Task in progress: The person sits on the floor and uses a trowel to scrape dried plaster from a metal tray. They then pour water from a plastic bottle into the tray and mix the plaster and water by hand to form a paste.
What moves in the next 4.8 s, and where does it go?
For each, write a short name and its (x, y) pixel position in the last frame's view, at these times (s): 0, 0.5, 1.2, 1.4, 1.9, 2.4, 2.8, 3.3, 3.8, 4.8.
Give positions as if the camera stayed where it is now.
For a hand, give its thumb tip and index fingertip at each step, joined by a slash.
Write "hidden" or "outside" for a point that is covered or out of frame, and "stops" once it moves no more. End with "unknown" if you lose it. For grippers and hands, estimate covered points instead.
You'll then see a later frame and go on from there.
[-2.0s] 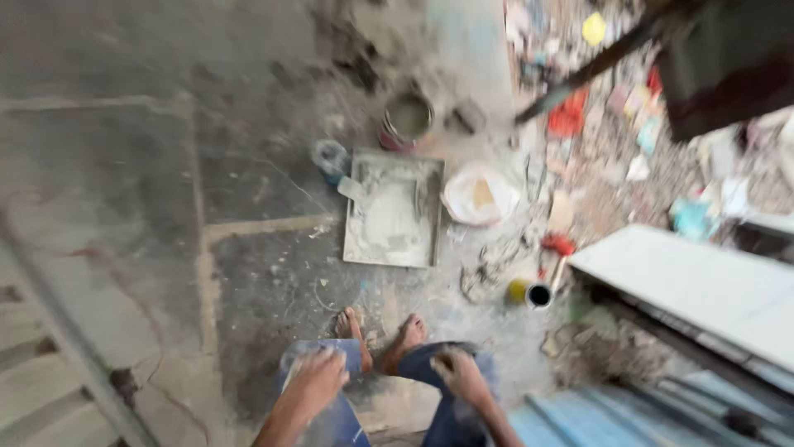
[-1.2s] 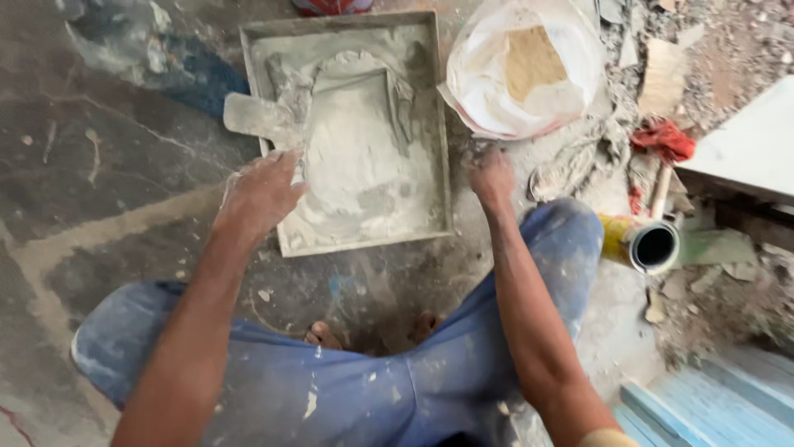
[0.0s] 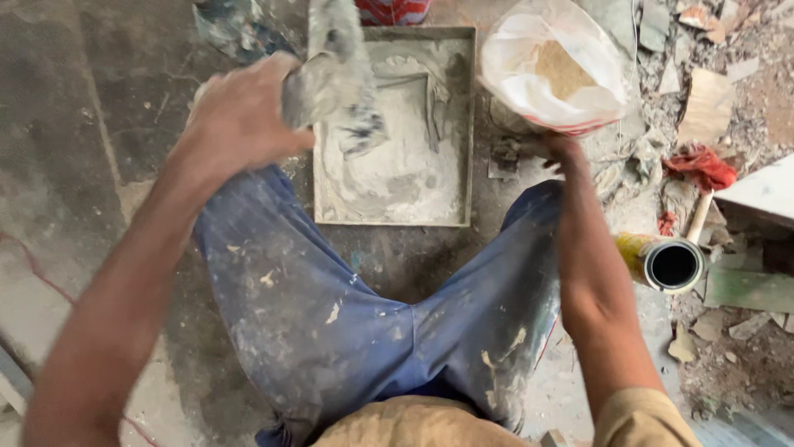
wide plaster-coated putty knife: (337, 77) (267, 210) (317, 211) (313, 203) (294, 160) (312, 160) (314, 154) (312, 163) (313, 170) (327, 171)
small rectangular metal scraper: (505, 156) (505, 156) (530, 170) (626, 212) (568, 288) (497, 218) (299, 184) (295, 185) (337, 157) (304, 170)
left hand: (302, 142)/(288, 74) (297, 256)/(317, 221) (338, 264)/(351, 222) (343, 250)/(352, 206) (332, 193)/(335, 171) (349, 196)/(345, 175) (356, 183)/(337, 179) (352, 193)/(348, 180) (356, 198)/(347, 179) (368, 212)/(362, 191)
right hand: (509, 133)/(525, 125) (522, 163)/(530, 130) (535, 166)/(537, 158) (601, 221)/(611, 228) (559, 280)/(559, 279) (515, 218)/(517, 206) (331, 205)/(308, 182) (327, 201)/(303, 175) (344, 160)/(345, 152) (336, 177)/(319, 171)

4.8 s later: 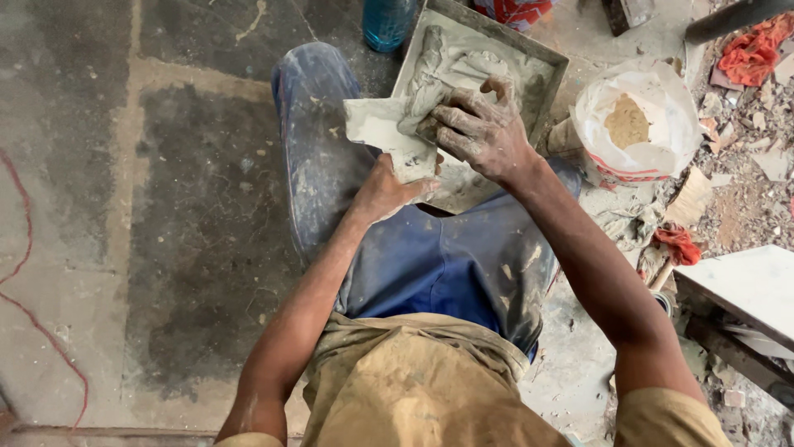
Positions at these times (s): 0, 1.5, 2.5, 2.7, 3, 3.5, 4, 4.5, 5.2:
wide plaster-coated putty knife: (399, 130) (342, 120) (380, 107) (389, 98) (402, 102) (401, 116) (433, 137) (429, 137) (344, 128)
small rectangular metal scraper: (440, 120) (681, 100) (485, 126) (480, 119) (453, 114) (426, 99) (496, 143) (529, 137) (491, 89)
left hand: (434, 183)/(434, 162) (394, 148)/(384, 129) (416, 147)/(415, 138) (420, 144)/(416, 133) (429, 151)/(424, 139) (434, 166)/(417, 149) (442, 189)/(427, 176) (438, 184)/(434, 173) (386, 147)/(380, 139)
right hand: (442, 139)/(430, 127) (662, 114)/(674, 123) (479, 135)/(479, 134) (480, 135)/(476, 131) (450, 136)/(446, 121) (429, 123)/(417, 99) (503, 123)/(505, 127) (522, 151)/(527, 138) (481, 110)/(474, 93)

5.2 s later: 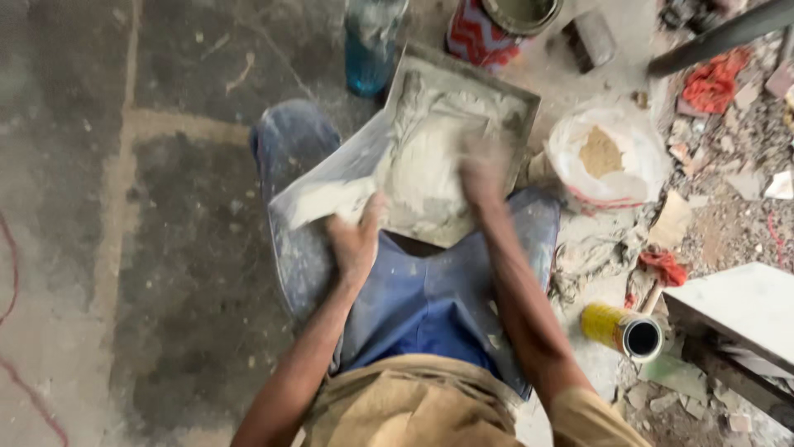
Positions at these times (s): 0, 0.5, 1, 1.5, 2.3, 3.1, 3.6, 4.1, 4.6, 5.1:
wide plaster-coated putty knife: (335, 184) (346, 164) (334, 171) (344, 197) (310, 201) (295, 219) (296, 213) (286, 221) (282, 226) (291, 219)
small rectangular metal scraper: (475, 139) (547, 191) (544, 205) (486, 187) (458, 217) (409, 157) (409, 211) (384, 202) (446, 231) (472, 222)
left hand: (377, 200)/(371, 192) (387, 193)/(388, 187) (383, 189)/(379, 181) (392, 217)/(389, 209) (362, 205)/(361, 201) (346, 223)/(345, 220) (349, 217)/(345, 212) (341, 226)/(333, 217) (343, 226)/(338, 218) (351, 218)/(351, 212)
right hand: (467, 158)/(460, 143) (553, 191)/(558, 183) (537, 208)/(549, 200) (491, 191)/(484, 184) (463, 215)/(459, 209) (415, 162)/(400, 162) (415, 217)/(401, 219) (394, 215)/(380, 214) (455, 245)/(443, 244) (477, 230)/(465, 223)

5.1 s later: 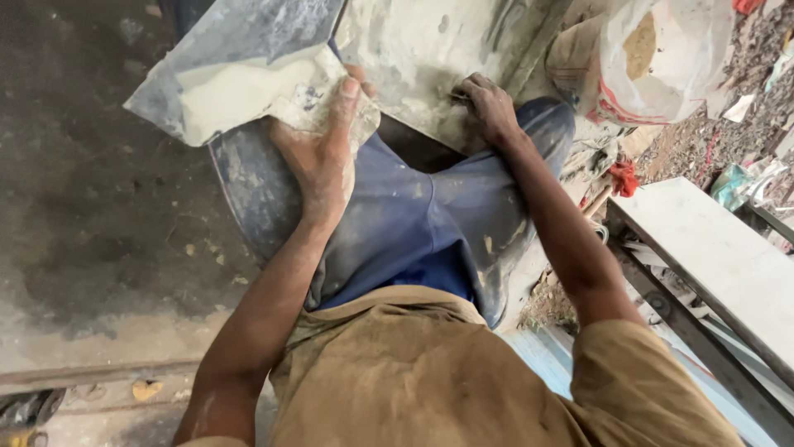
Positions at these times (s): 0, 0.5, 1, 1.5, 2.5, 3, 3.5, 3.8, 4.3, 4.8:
wide plaster-coated putty knife: (248, 68) (302, 53) (284, 64) (291, 59) outside outside outside outside outside (413, 56)
small rectangular metal scraper: (464, 93) (433, 115) (427, 93) (419, 112) (653, 165) (624, 156) (547, 162) (546, 165) (506, 213) (490, 251)
left hand: (353, 84)/(349, 71) (392, 83)/(379, 62) (379, 87)/(365, 68) (386, 84)/(377, 69) (318, 33)/(301, 20) (322, 38)/(290, 11) (329, 38)/(300, 12) (346, 29)/(324, 2) (351, 8)/outside (423, 61)/(426, 49)
right hand: (468, 105)/(456, 93) (437, 125)/(430, 112) (435, 101)/(431, 89) (423, 118)/(411, 108) (653, 151)/(663, 142) (620, 150)/(634, 137) (538, 175)/(542, 164) (539, 168)/(549, 157) (503, 224)/(517, 217) (505, 376)/(512, 377)

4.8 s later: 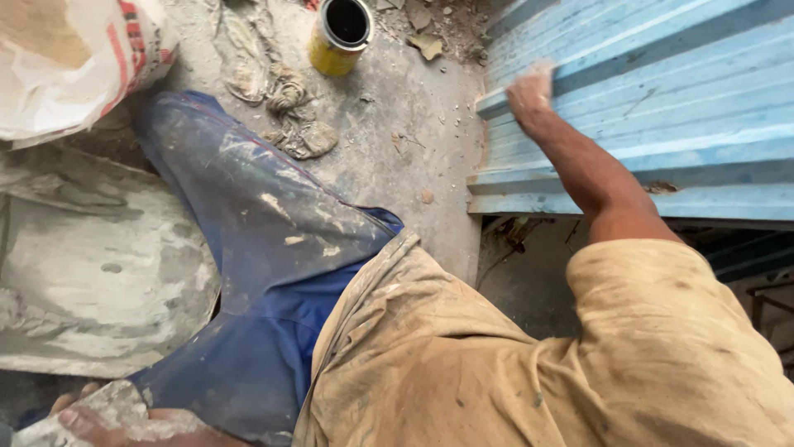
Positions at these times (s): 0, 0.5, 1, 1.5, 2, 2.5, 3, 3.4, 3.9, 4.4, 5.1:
wide plaster-coated putty knife: (81, 420) (46, 439) (39, 398) (49, 368) outside outside (55, 274) (131, 206) (235, 176) (267, 181) (301, 166)
small rectangular metal scraper: (356, 139) (400, 154) (355, 131) (290, 97) (190, 44) (119, 216) (68, 178) (157, 159) (220, 130) (269, 174) (297, 132)
left hand: (80, 418)/(78, 392) (112, 361)/(94, 361) (85, 348)/(80, 341) (93, 335)/(81, 324) (17, 295)/(6, 292) (68, 300)/(47, 296) (156, 255)/(131, 252) (222, 215)/(203, 208) (299, 214)/(280, 198) (306, 218)/(284, 201) (307, 209)/(300, 194)
right hand: (518, 98)/(522, 87) (393, 148)/(378, 131) (258, 76)/(227, 47) (222, 74)/(183, 37) (186, 55)/outside (135, 237)/(101, 223) (81, 195)/(66, 181) (165, 173)/(146, 161) (226, 148)/(218, 131) (275, 179)/(262, 166) (300, 152)/(287, 142)

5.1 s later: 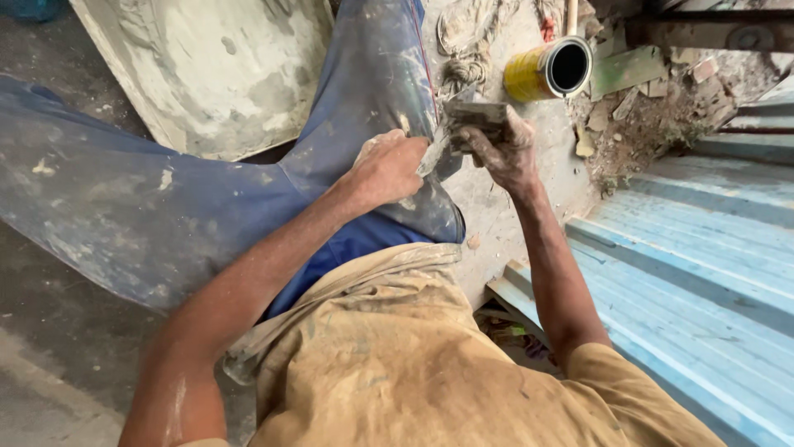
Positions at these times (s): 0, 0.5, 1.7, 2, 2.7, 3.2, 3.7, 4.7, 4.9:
wide plaster-coated putty knife: (444, 139) (442, 152) (442, 142) (446, 149) (447, 139) (448, 133) (445, 126) (435, 100) (440, 103)
small rectangular metal scraper: (475, 115) (483, 113) (476, 125) (497, 112) (475, 119) (487, 124) (467, 128) (448, 125) (471, 111)
left hand: (414, 171)/(420, 156) (409, 167)/(416, 158) (416, 168)/(418, 152) (420, 166)/(424, 156) (422, 157)/(425, 148) (418, 165)/(423, 145) (416, 162)/(418, 139) (418, 155)/(414, 128) (421, 155)/(421, 129)
right hand: (461, 130)/(460, 114) (486, 110)/(483, 105) (470, 125)/(464, 122) (489, 114)/(484, 111) (481, 113)/(481, 110) (474, 131)/(467, 125) (462, 125)/(467, 117) (458, 121)/(452, 111) (462, 116)/(461, 106)

